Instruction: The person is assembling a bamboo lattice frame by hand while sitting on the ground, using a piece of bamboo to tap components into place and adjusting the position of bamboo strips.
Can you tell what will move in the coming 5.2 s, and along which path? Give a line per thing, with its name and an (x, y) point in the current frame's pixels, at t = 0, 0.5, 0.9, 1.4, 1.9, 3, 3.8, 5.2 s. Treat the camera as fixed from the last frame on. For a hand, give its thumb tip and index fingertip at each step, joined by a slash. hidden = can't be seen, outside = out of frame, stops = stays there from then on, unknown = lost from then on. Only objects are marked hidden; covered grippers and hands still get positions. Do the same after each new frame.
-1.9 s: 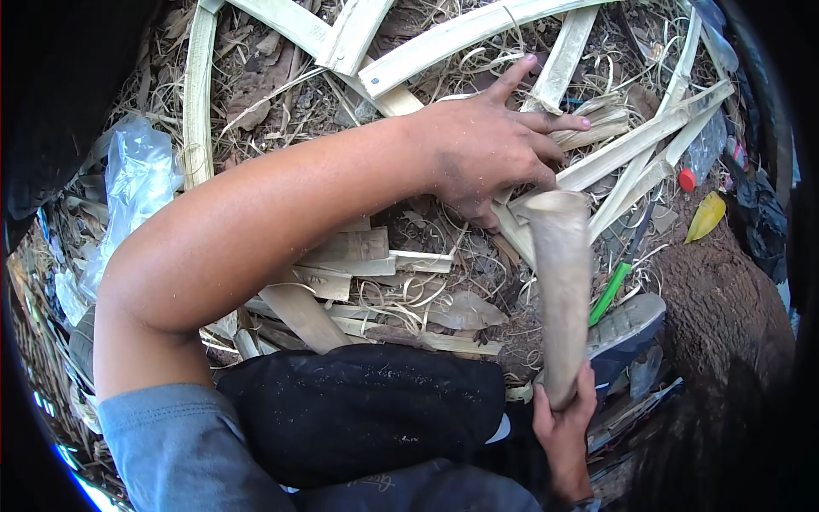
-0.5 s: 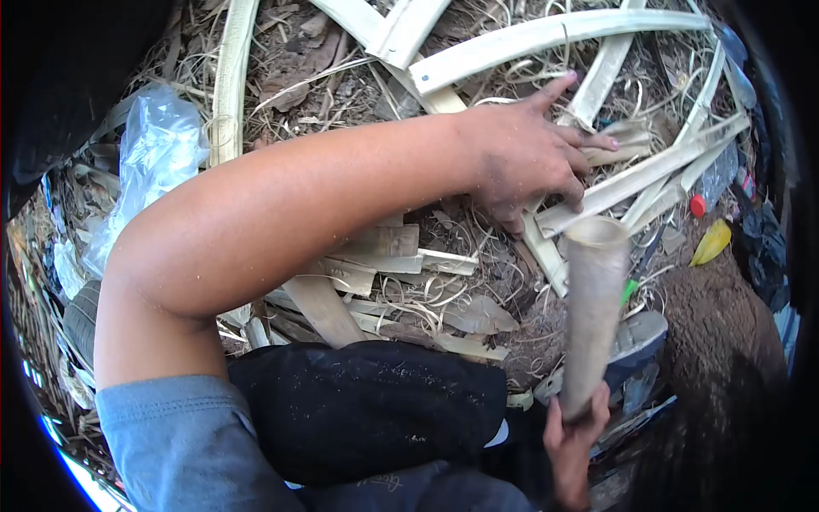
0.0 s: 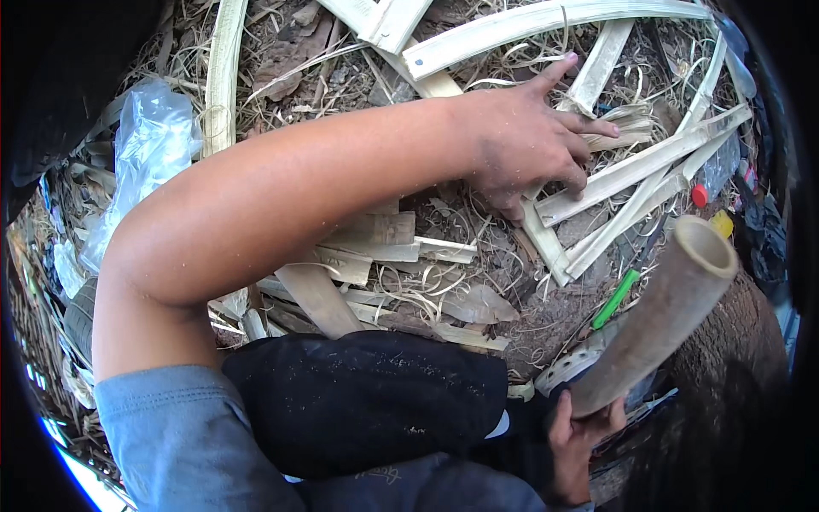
thick hollow bamboo tube: (657, 323) (580, 303) (606, 309) (574, 307) (577, 313) (568, 304) (586, 307) (576, 317)
left hand: (507, 207)/(572, 194) (501, 206)/(569, 202) (497, 208)/(579, 206) (495, 204)/(577, 205) (490, 211)/(578, 202) (494, 205)/(580, 202) (501, 203)/(580, 201) (497, 199)/(581, 195)
right hand: (558, 397)/(612, 383) (539, 386)/(587, 368) (541, 389)/(595, 378) (542, 390)/(590, 366) (541, 388)/(589, 369) (533, 396)/(584, 382) (537, 392)/(576, 376) (539, 403)/(581, 389)

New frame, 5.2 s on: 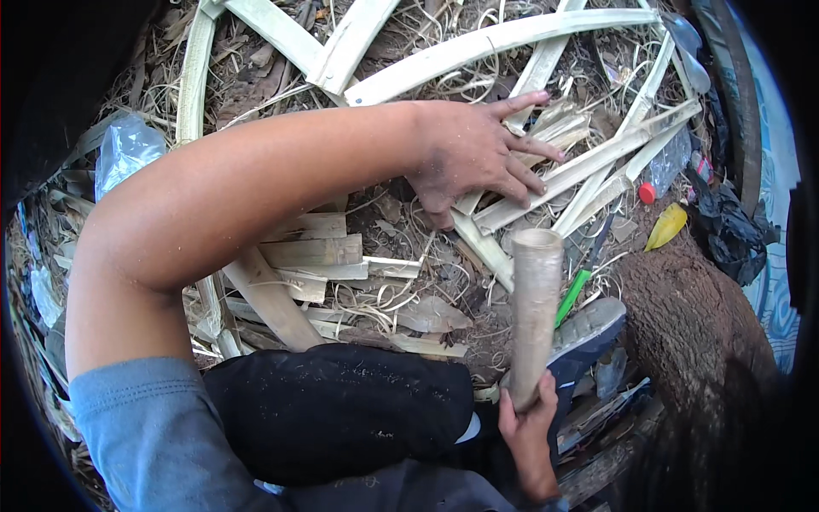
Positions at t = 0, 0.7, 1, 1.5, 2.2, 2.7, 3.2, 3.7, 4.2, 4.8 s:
thick hollow bamboo tube: (534, 320) (553, 316) (522, 316) (513, 308) (530, 311) (528, 309) (551, 313) (573, 319) (571, 328) (630, 402)
right hand: (507, 404)/(545, 386) (513, 400)/(546, 372) (500, 399)/(538, 375) (512, 404)/(553, 392) (516, 388)/(547, 369) (517, 390)/(547, 367) (517, 394)/(558, 379) (514, 403)/(560, 387) (514, 400)/(559, 394) (521, 397)/(548, 379)

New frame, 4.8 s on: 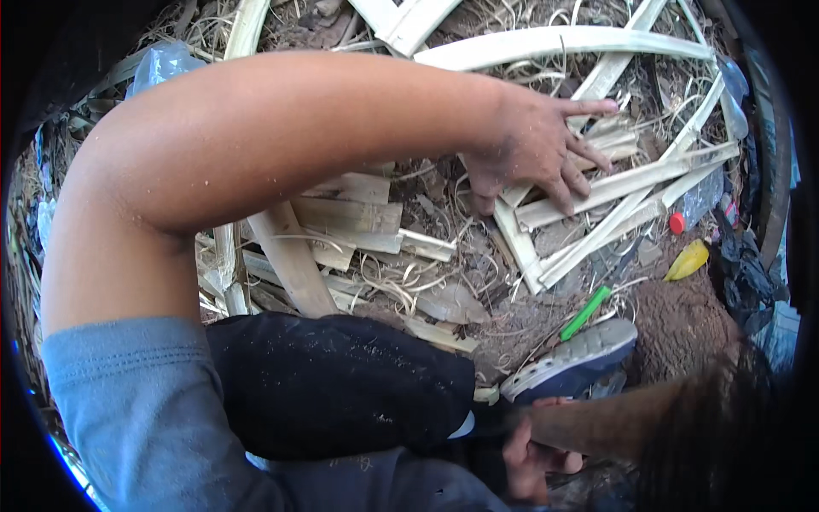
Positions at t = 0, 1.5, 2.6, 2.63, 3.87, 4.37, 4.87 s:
thick hollow bamboo tube: (627, 422) (540, 300) (661, 348) (680, 372) (506, 426) (511, 424) (505, 417)
left hand: (485, 202)/(565, 213) (478, 202)/(562, 206) (487, 203)/(564, 208) (488, 201)/(565, 207) (488, 204)/(485, 179) (488, 180)/(485, 158) (485, 192)/(483, 151)
right hand: (520, 400)/(553, 386) (518, 388)/(558, 380) (534, 399)/(572, 383) (538, 399)/(571, 380) (458, 453)/(508, 437) (476, 443)/(510, 425) (472, 438)/(507, 418)

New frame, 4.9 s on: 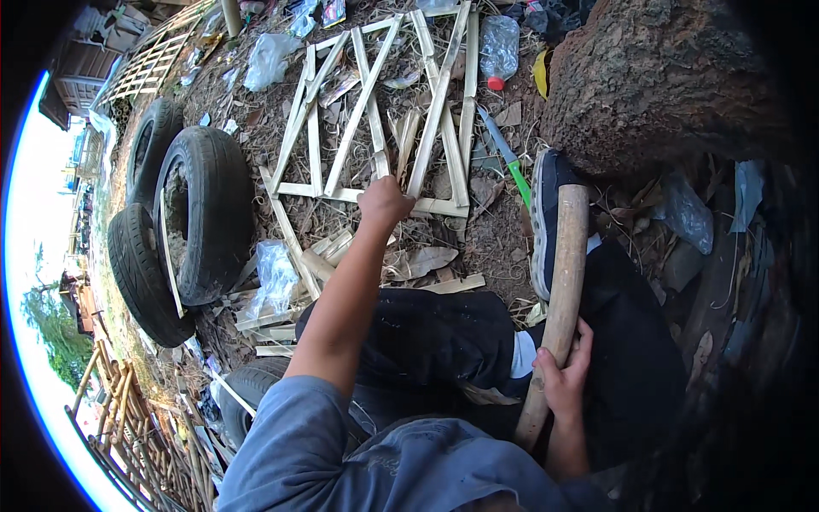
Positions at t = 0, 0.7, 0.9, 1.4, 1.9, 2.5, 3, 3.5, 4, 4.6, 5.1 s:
thick hollow bamboo tube: (561, 314) (550, 275) (528, 243) (466, 190) (493, 205) (483, 200) (399, 107) (440, 153) (467, 125) (478, 131) (420, 154)
left hand: (407, 203)/(392, 191) (492, 163)/(445, 140) (497, 154)/(448, 139) (490, 152)/(475, 146) (493, 154)/(444, 135) (492, 156)/(445, 134) (498, 155)/(453, 134) (483, 151)/(446, 134) (482, 147)/(454, 132) (477, 148)/(447, 131) (488, 157)/(455, 143)
right hand: (541, 351)/(571, 316) (530, 343)/(562, 282) (524, 313)/(547, 244) (486, 247)/(483, 186) (512, 269)/(508, 218) (506, 264)/(501, 209) (433, 193)/(435, 160) (445, 116)/(424, 113) (472, 94)/(453, 97) (477, 96)/(461, 97) (449, 132)/(430, 113)

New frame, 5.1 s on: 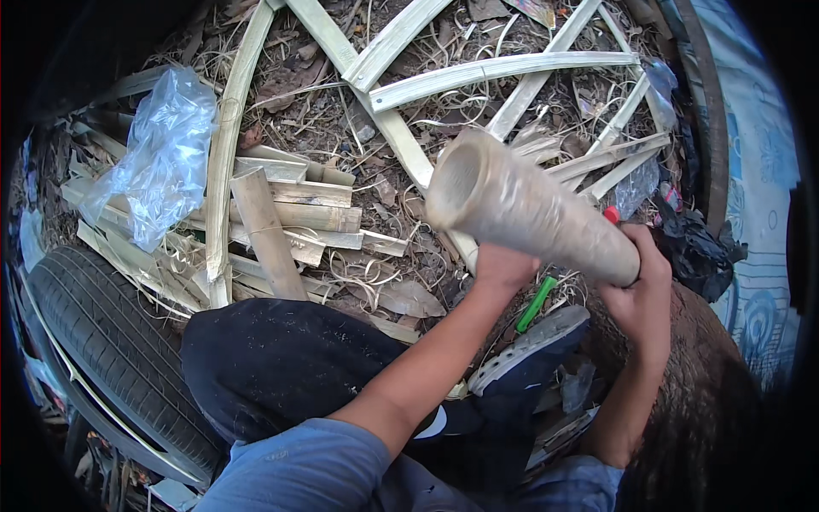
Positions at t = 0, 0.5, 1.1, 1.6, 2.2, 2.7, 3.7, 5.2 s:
thick hollow bamboo tube: (544, 218) (654, 160) (449, 312) (467, 295) (449, 290) (457, 289) (458, 289) (417, 327)
left hand: (542, 243)/(535, 196) (534, 302)/(544, 259) (545, 203)/(568, 207) (550, 196)/(572, 209) unknown
right hand: (603, 272)/(617, 239) (637, 322)/(679, 275) (455, 384)/(484, 363) (464, 362)/(498, 340) (464, 369)/(499, 340) (465, 367)/(495, 332) (469, 365)/(502, 328) (477, 392)/(501, 335)

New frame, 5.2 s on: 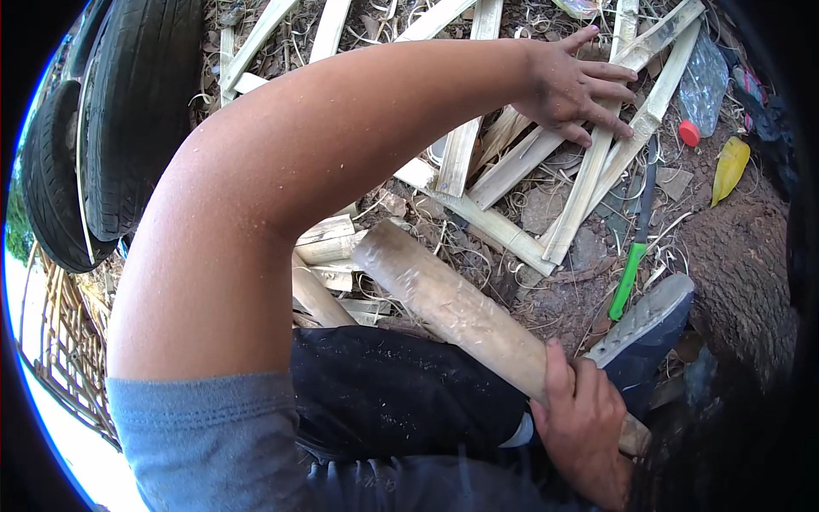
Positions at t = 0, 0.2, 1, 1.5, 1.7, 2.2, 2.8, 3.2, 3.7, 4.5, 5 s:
thick hollow bamboo tube: (484, 333) (501, 356) (494, 462) (440, 462) (446, 486) (415, 454) stops
left hand: (592, 142)/(627, 137) (593, 144)/(632, 136) (254, 207)/(170, 95) unknown
right hand: (545, 405)/(554, 341) (527, 429)/(555, 374) outside/(494, 508) outside outside (532, 268)/(550, 226) (516, 116)/(511, 111) (509, 125)/(506, 116) (512, 120)/(506, 125) (519, 111)/(520, 105) (502, 111)/(499, 113)

